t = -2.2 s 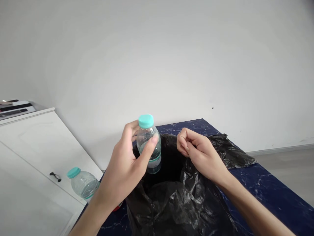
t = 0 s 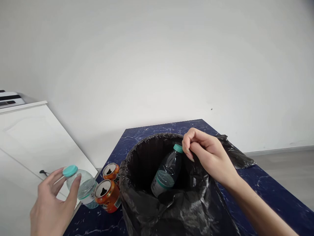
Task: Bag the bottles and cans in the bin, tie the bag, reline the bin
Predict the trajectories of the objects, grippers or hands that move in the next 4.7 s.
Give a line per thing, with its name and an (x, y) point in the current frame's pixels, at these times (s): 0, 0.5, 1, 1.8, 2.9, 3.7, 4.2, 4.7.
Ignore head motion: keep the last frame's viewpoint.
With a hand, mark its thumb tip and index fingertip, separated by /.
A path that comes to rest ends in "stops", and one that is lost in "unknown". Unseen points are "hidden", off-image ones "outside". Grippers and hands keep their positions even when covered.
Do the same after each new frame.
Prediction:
clear plastic bottle with teal cap: hidden hidden (151, 137) (158, 164) stops
orange soda can: (108, 196) (108, 196) (108, 196) hidden hidden hidden hidden (141, 156)
black trash bag: (174, 200) (174, 202) (176, 201) (168, 198) (163, 199) stops
right hand: (189, 146)/(187, 151) (190, 145)/(188, 150) (189, 144)/(187, 150) (190, 143)/(187, 149) (179, 138)/(168, 135) (181, 137)/(172, 136) (181, 138)/(171, 131) (181, 140)/(172, 129)

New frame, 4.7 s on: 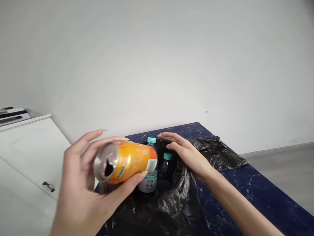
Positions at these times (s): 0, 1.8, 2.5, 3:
orange soda can: (127, 162) (165, 175) stops

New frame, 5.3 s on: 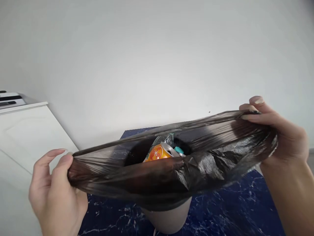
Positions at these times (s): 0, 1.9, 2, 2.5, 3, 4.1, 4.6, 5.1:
black trash bag: (172, 167) (163, 160) (164, 159) (167, 158) (171, 161) (186, 164) (161, 169) (165, 164)
right hand: (243, 118)/(254, 107) (226, 112)/(228, 125) (233, 109)/(233, 121) (250, 99)/(253, 110) (259, 98)/(264, 119) (196, 145)/(182, 150) (213, 123)/(214, 155) (207, 126)/(207, 132)

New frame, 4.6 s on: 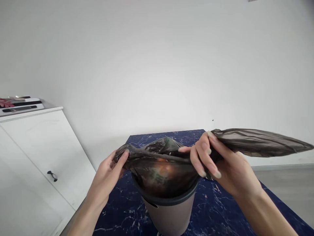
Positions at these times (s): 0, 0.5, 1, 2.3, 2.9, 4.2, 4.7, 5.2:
black trash bag: (168, 168) (172, 163) (180, 170) (172, 170) (166, 175) (161, 171) (171, 175) (173, 173)
left hand: (130, 150)/(129, 150) (135, 137)/(132, 135) (164, 161)/(174, 152) unknown
right hand: (209, 132)/(208, 156) (204, 135)/(205, 139) (189, 163)/(180, 156) (234, 133)/(208, 162) (239, 134)/(211, 170) (248, 119)/(241, 149) (248, 119)/(237, 153) (233, 127)/(229, 152)

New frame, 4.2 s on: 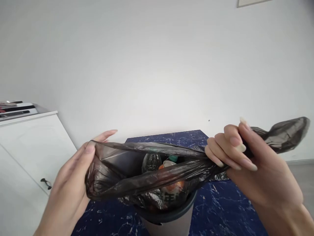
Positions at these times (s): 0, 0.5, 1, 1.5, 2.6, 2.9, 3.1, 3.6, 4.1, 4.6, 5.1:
black trash bag: (159, 175) (170, 179) (172, 176) (168, 178) (162, 180) (161, 182) (160, 180) (159, 178) (155, 192) (156, 185) (163, 172)
left hand: (97, 143)/(111, 137) (153, 182)/(152, 160) (151, 164)/(143, 171) (146, 174)/(159, 183) (151, 169)/(150, 145) (162, 161)/(160, 162) (153, 155)/(158, 150) (132, 136)/(148, 139) (139, 146)/(155, 148) (122, 133)/(138, 138) (130, 130)/(143, 133)
right hand: (243, 119)/(237, 150) (243, 120)/(234, 154) (229, 127)/(226, 153) (178, 178)/(174, 186) (145, 148)/(158, 161) (135, 146)/(153, 164) (146, 135)/(159, 159) (182, 81)/(182, 116) (161, 101)/(160, 146) (190, 68)/(185, 111) (199, 64)/(202, 97)

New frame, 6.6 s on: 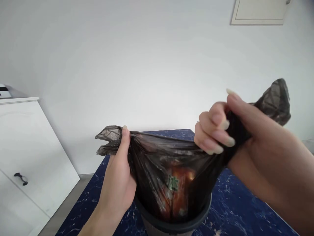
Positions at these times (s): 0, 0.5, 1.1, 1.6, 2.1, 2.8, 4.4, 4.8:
black trash bag: (172, 174) (164, 176) (172, 162) (166, 153) (156, 168) (176, 177) hidden (207, 204)
gray plastic waste bin: (174, 220) (174, 220) (174, 220) (174, 220) (174, 220) (163, 211) (152, 168) (155, 154)
left hand: (128, 127)/(137, 128) (126, 143)/(133, 170) (128, 116)/(139, 128) (131, 112)/(139, 117) (149, 112)/(149, 110) outside/(148, 160) (162, 166)/(140, 157) (162, 154)/(146, 141)

